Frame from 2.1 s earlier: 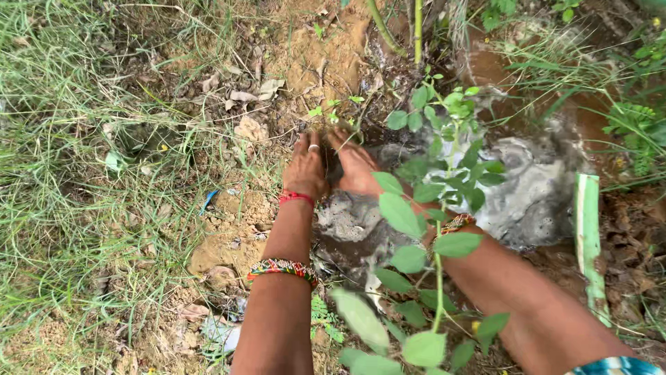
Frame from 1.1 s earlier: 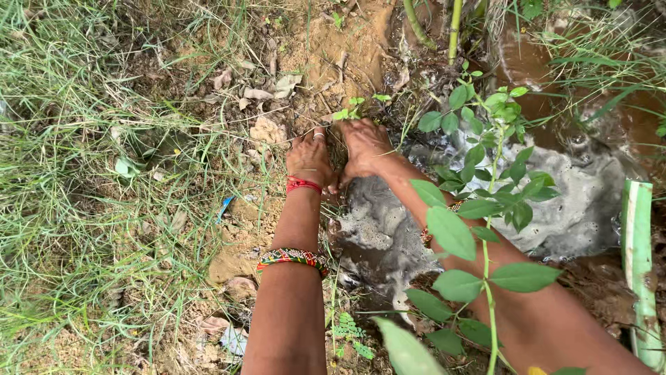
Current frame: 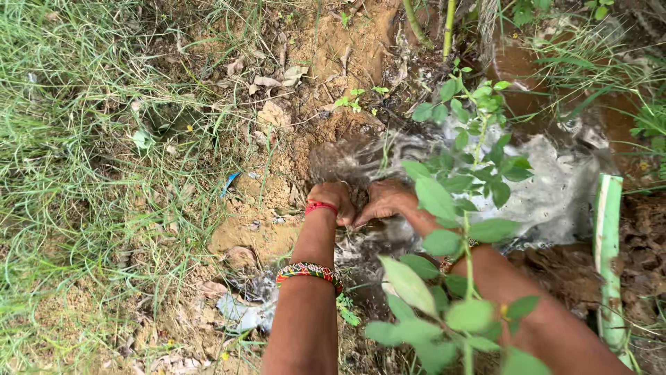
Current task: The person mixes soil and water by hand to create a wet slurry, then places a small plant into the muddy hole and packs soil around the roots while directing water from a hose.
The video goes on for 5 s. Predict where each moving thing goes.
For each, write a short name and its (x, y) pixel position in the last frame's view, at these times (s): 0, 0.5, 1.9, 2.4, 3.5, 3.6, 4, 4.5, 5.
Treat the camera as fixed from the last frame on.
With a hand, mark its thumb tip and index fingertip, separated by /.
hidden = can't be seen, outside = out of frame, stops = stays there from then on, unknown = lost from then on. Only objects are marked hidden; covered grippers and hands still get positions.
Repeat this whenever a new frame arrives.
wet brown mud: (357, 198) (368, 223) (428, 217) (421, 213) (443, 241) (444, 247) (477, 297) (467, 269) (480, 302)
left hand: (334, 219)/(334, 208) (350, 242)/(350, 225) (407, 212)/(406, 195) (414, 205)/(409, 194) (440, 244)/(430, 237) (442, 250)/(432, 243) (493, 313)/(469, 291) (465, 284)/(458, 270) (373, 195)/(375, 184)
right hand: (362, 223)/(384, 210) (395, 252)/(402, 239) (440, 224)/(444, 190) (431, 223)/(439, 192) (459, 255)/(471, 241) (468, 268)/(475, 234) (494, 320)/(491, 277) (497, 290)/(482, 269) (442, 192)/(443, 172)

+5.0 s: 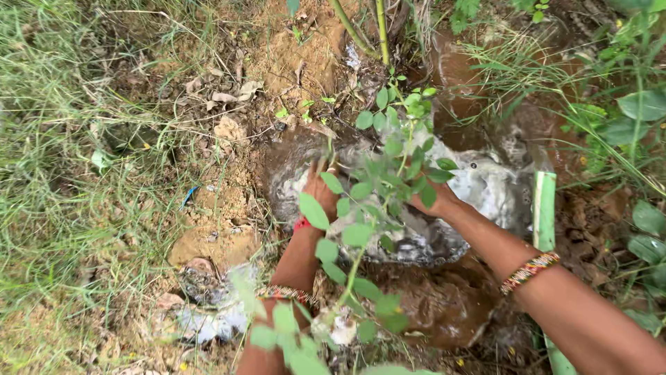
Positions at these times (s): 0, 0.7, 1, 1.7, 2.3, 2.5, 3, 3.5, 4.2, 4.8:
left hand: (332, 201)/(335, 190) (331, 152)/(330, 117) (334, 146)/(330, 119) (347, 178)/(352, 156) (353, 181)/(343, 176) (357, 191)/(351, 181) (356, 186)/(356, 185) (365, 194)/(359, 183) (366, 202)/(362, 196) (385, 223)/(380, 209)
right hand: (399, 194)/(401, 175) (369, 155)/(379, 115) (365, 156)/(379, 108) (373, 163)/(384, 139) (403, 173)/(402, 168) (446, 124)/(439, 108) (439, 128)/(439, 85) (428, 141)/(430, 116) (429, 180)/(439, 174) (445, 234)/(457, 218)

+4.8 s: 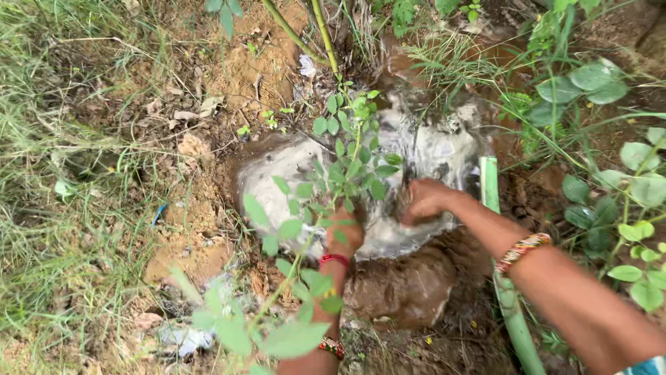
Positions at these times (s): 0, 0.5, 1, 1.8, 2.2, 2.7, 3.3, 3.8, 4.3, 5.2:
wet brown mud: (401, 286) (443, 266) (424, 280) (424, 280) (405, 149) (408, 174) (401, 215) (370, 248) (315, 295) (313, 251)
left hand: (353, 220)/(347, 207) (437, 267)/(421, 231) (416, 197)/(414, 194) (400, 155)/(394, 136) (393, 147)/(392, 144) (395, 177)/(388, 174) (391, 226)/(386, 224) (358, 244)/(361, 236) (298, 287)/(297, 270) (285, 239)/(282, 228)
right hand: (406, 224)/(417, 208) (463, 264)/(445, 245) (430, 183)/(432, 178) (411, 143)/(414, 119) (409, 155)/(412, 133) (413, 180)/(418, 171) (418, 225)/(431, 220) (379, 270)/(383, 259) (334, 285)/(320, 272) (327, 213)/(324, 211)

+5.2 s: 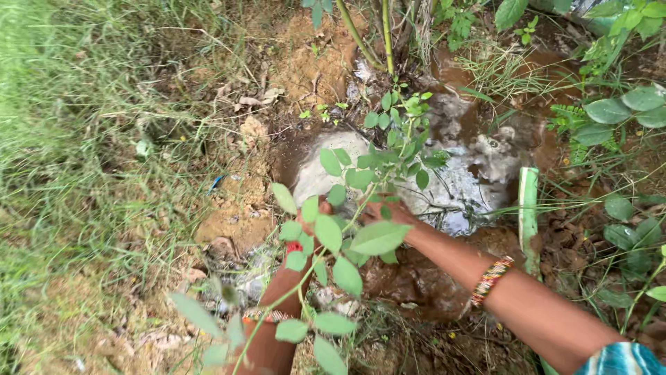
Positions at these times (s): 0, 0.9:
left hand: (322, 222)/(320, 212) (339, 228)/(333, 227)
right hand: (366, 202)/(363, 200) (350, 234)/(347, 215)

